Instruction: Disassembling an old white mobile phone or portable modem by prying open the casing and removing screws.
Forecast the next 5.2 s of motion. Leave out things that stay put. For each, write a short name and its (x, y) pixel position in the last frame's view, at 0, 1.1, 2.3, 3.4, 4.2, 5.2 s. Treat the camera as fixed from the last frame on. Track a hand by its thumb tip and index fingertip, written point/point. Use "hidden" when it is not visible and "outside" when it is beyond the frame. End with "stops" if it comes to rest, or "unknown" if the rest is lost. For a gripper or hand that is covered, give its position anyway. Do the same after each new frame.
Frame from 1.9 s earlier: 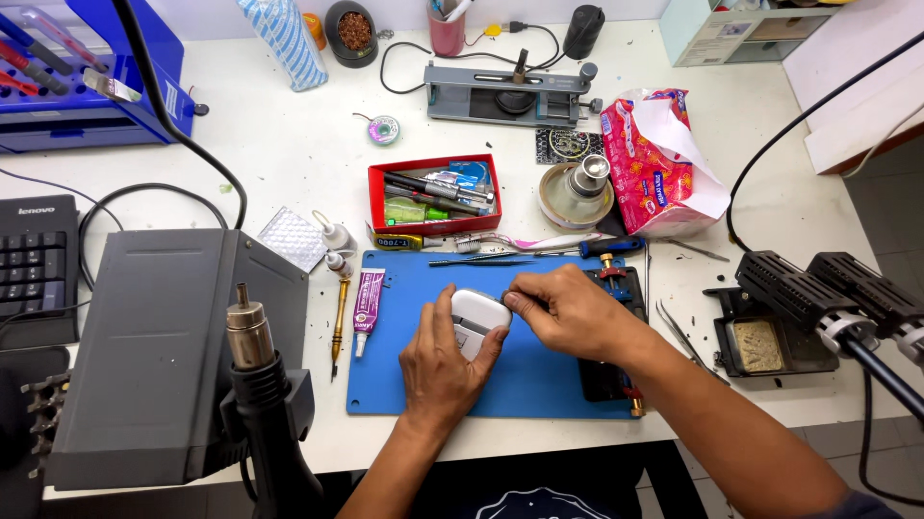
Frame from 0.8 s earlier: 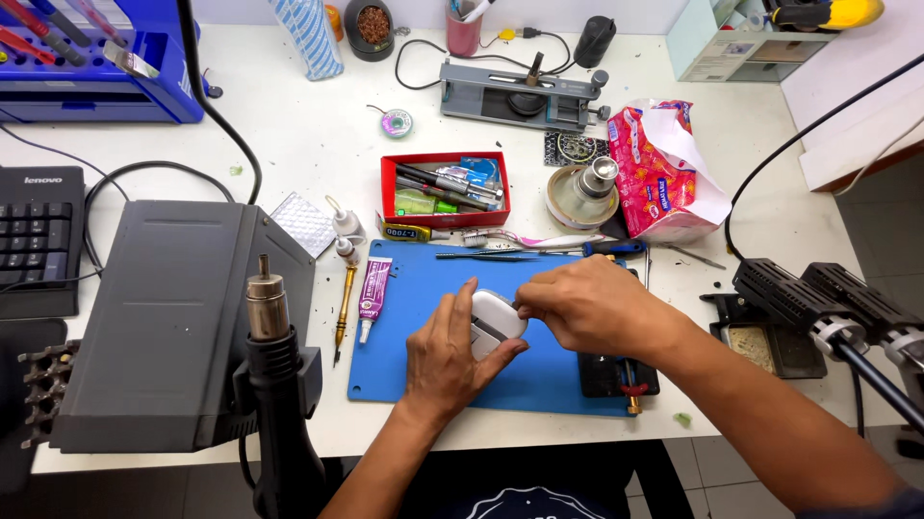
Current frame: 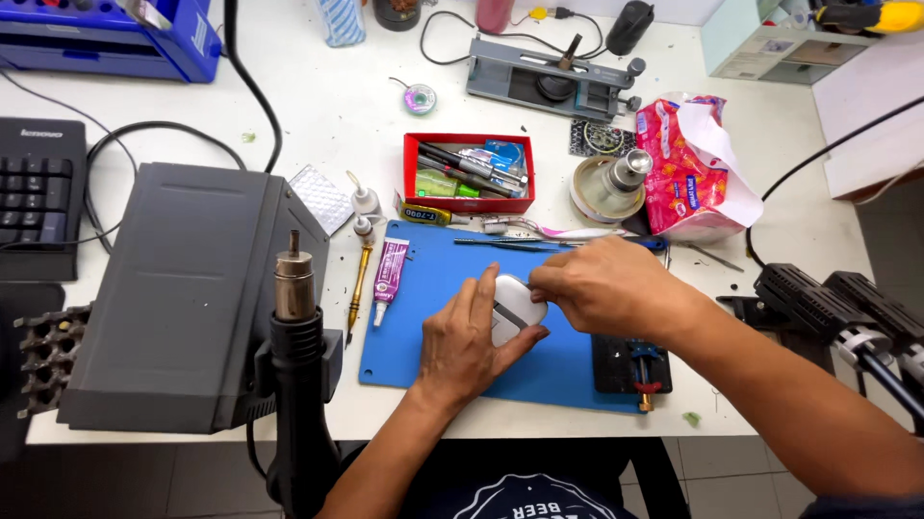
white phone casing: (515, 307) (532, 326) (533, 328) (522, 324) (493, 298) (501, 321)
grey phone body: (504, 323) (520, 340) (521, 341) (506, 333) (483, 301) (498, 324)
flat metal pry tool with label: hidden (546, 304) (541, 298) (573, 304) (550, 331) (538, 313)
left hand: (544, 334)/(497, 270) (554, 342)/(514, 284) (551, 352)/(520, 296) (539, 357)/(523, 286) (536, 335)/(450, 238) (516, 359)/(493, 271)
right hand: (544, 297)/(552, 302) (548, 295)/(557, 315) (559, 291)/(560, 304) (553, 324)/(519, 279) (530, 346)/(524, 303) (530, 309)/(517, 320)

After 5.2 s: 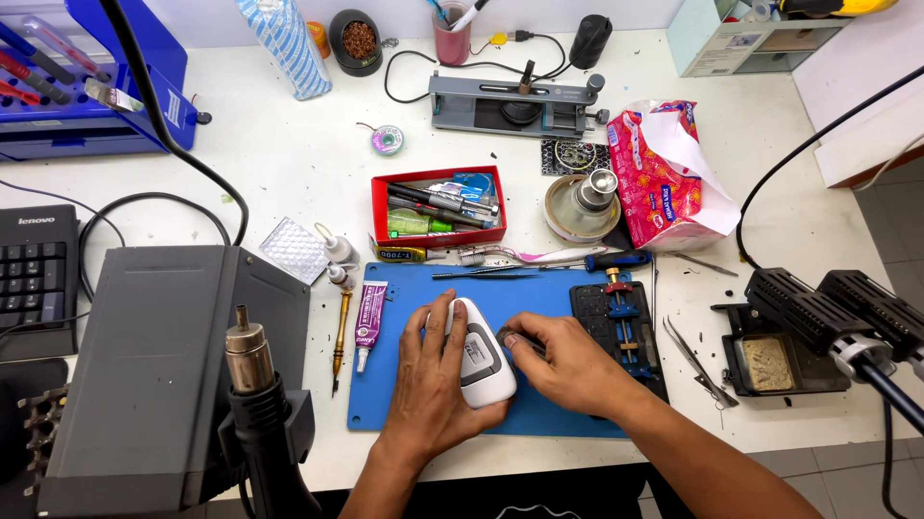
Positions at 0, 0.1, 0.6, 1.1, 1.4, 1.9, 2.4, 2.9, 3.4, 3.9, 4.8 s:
white phone casing: (481, 353) (483, 355) (486, 365) (491, 365) (499, 372) (502, 378) (476, 357) (433, 331) (443, 326) (445, 315) (427, 296)
grey phone body: (478, 356) (480, 358) (484, 369) (490, 366) (500, 373) (504, 379) (512, 378) (499, 360) (520, 353) (529, 342) (501, 316)
flat metal pry tool with label: (518, 340) (519, 338) (505, 338) hidden hidden hidden (528, 316) (535, 315) (570, 314) (577, 309) (555, 287)
left hand: (502, 388)/(465, 305) (502, 392)/(468, 306) (503, 407)/(478, 317) (507, 409)/(479, 319) (515, 417)/(495, 325) (524, 422)/(511, 335) (502, 403)/(459, 300) (478, 356)/(437, 291) (487, 356)/(451, 293) (482, 335)/(419, 285) (451, 337)/(438, 307)
right hand: (509, 338)/(499, 349) (509, 336)/(501, 349) (506, 336)/(506, 340) (505, 324)/(504, 338) (503, 316)/(503, 327) (506, 340)/(499, 328) (504, 335)/(491, 310) (516, 333)/(495, 291) (545, 335)/(533, 306) (550, 329)/(540, 296) (534, 298)/(534, 266)

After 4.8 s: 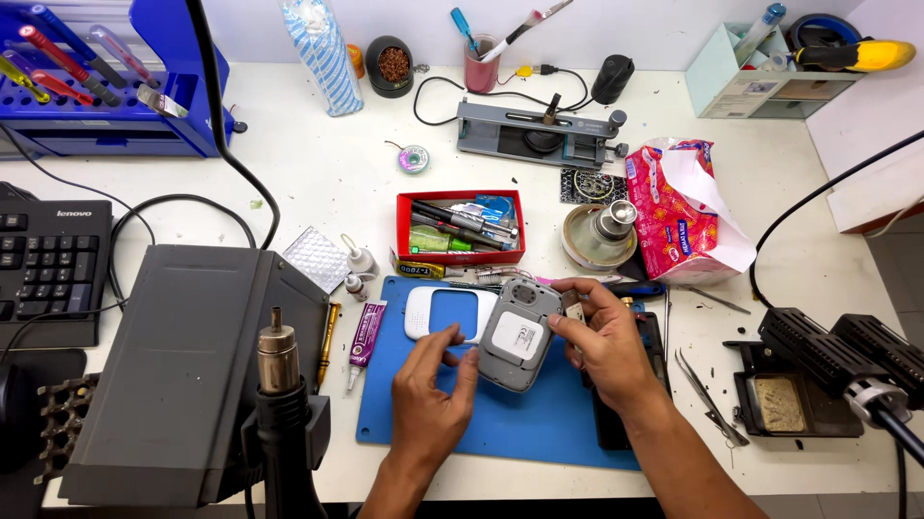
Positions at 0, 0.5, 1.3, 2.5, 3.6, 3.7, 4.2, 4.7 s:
grey phone body: (518, 336) (498, 367) (471, 378) (463, 396) (460, 401) (459, 400) (461, 388) (468, 383)
flat metal pry tool with label: (575, 310) (557, 357) (510, 339) (575, 338) stops
gold precision screwdriver: (328, 342) (328, 342) (328, 342) (332, 312) (335, 364) (336, 363) (430, 337) (474, 337)
left hand: (470, 352)/(458, 323) (461, 373)/(467, 345) (433, 386)/(435, 360) (464, 417)/(423, 364) (461, 415)/(423, 369) (460, 416)/(422, 368) (467, 415)/(425, 364) (473, 413)/(434, 363)
right hand: (552, 319)/(553, 288) (536, 357)/(538, 358) (521, 346)/(510, 328) (366, 353)/(332, 344) (351, 350)/(353, 353) (358, 347)/(359, 351) (475, 332)/(455, 339) (515, 345)/(505, 347)

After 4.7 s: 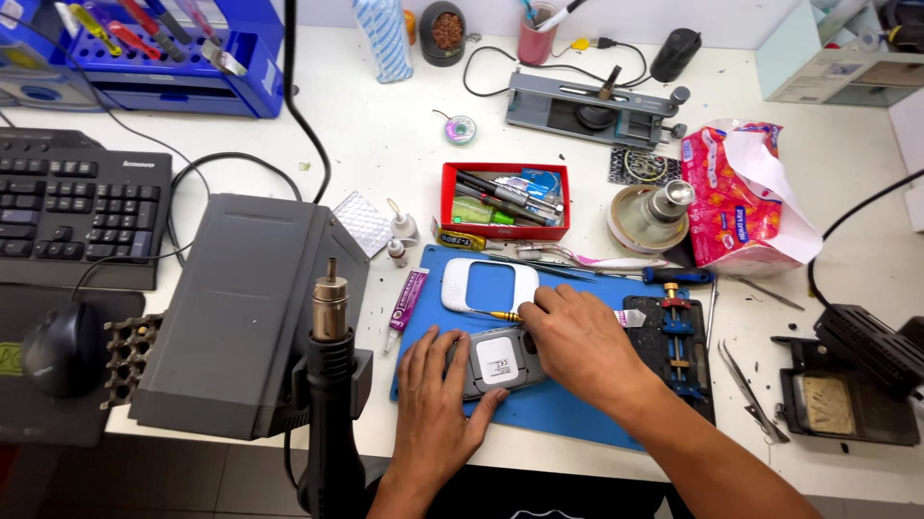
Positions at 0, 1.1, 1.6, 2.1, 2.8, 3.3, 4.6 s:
grey phone body: (500, 360) (537, 369) stops
gold precision screwdriver: (508, 316) (549, 334) (566, 346) (567, 342) (568, 308) (541, 292) (501, 292)
blue and black handled screwdriver: (673, 275) (673, 275) (632, 283) (638, 281) (646, 320) (649, 310) (606, 288)
left hand: (502, 389)/(468, 338) (538, 333)/(543, 337) (548, 328)/(553, 331) (560, 317)/(565, 323) (596, 307)/(598, 303) (576, 291)/(567, 297) (529, 282)/(533, 303)
right hand: (548, 327)/(539, 328) (566, 352)/(559, 340) (627, 288)/(632, 288) (665, 279)/(639, 277) (617, 311)/(610, 317) (622, 301)/(617, 301) (612, 302)/(589, 285)

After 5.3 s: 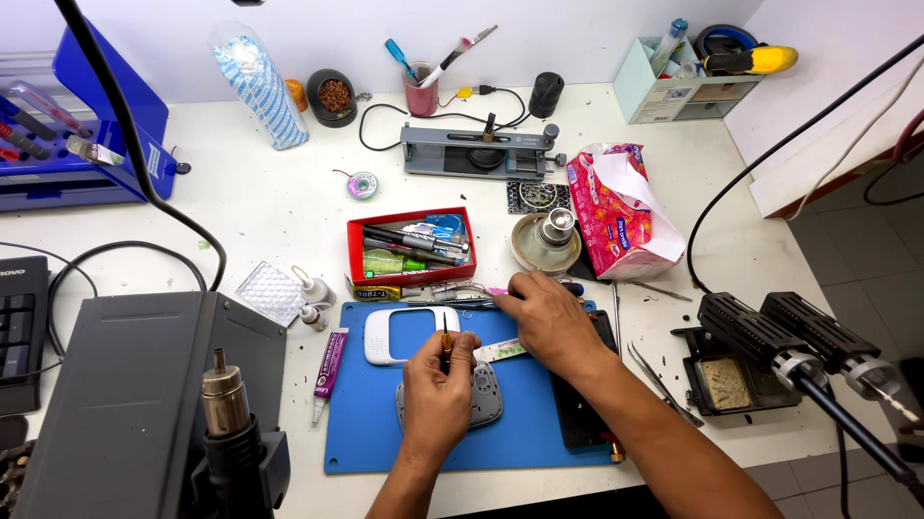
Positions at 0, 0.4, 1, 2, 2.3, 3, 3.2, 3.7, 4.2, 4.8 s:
gold precision screwdriver: (446, 346) (459, 347) (444, 360) (457, 370) (468, 357) (429, 393) (451, 376) (512, 366) (511, 365) (474, 368)
blue and black handled screwdriver: (569, 290) (548, 297) stops
left hand: (469, 333)/(482, 351) (480, 341)/(477, 371) (469, 349)/(468, 379) (447, 349)/(462, 317) (465, 363)/(471, 317) (422, 371)/(433, 351) (442, 377)/(443, 360) (482, 413)/(462, 373) stops
right hand: (524, 310)/(499, 298) (484, 347)/(471, 342) (478, 356)/(465, 353) (509, 303)/(502, 293) (470, 343)/(468, 317) (463, 372)/(455, 333) (469, 399)/(460, 372) (509, 367)/(509, 367) (507, 366)/(511, 369) (479, 373)/(484, 366)

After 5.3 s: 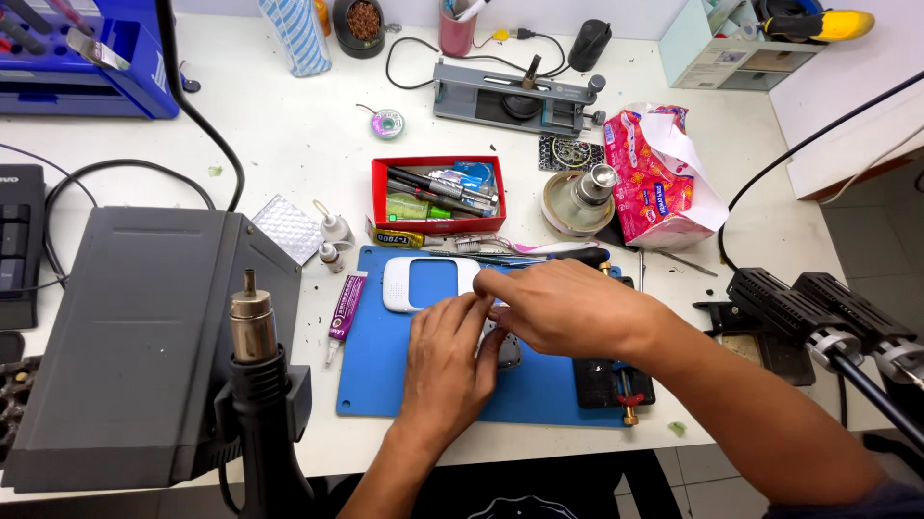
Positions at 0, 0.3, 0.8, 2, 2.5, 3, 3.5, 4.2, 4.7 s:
grey phone body: (500, 350) (487, 352) (473, 354) (473, 354) (473, 354) (490, 350) (486, 349) (469, 350) (471, 347)
gold precision screwdriver: (492, 313) (507, 309) (504, 313) (492, 315) (512, 304) (518, 301) (518, 301) (511, 303) (508, 305)
left hand: (498, 335)/(492, 299) (508, 345)/(506, 311) (509, 315)/(515, 333) (511, 312)/(512, 326) (491, 310)/(501, 292) (479, 354)/(479, 322) (479, 364)/(478, 322) (425, 345)/(402, 291) (447, 356)/(425, 293)
right hand: (496, 317)/(500, 303) (513, 307)/(501, 288) (510, 306)/(516, 313) (493, 297)/(498, 286) (500, 302)/(497, 271) (508, 307)/(497, 271) (513, 307)/(507, 265) stops

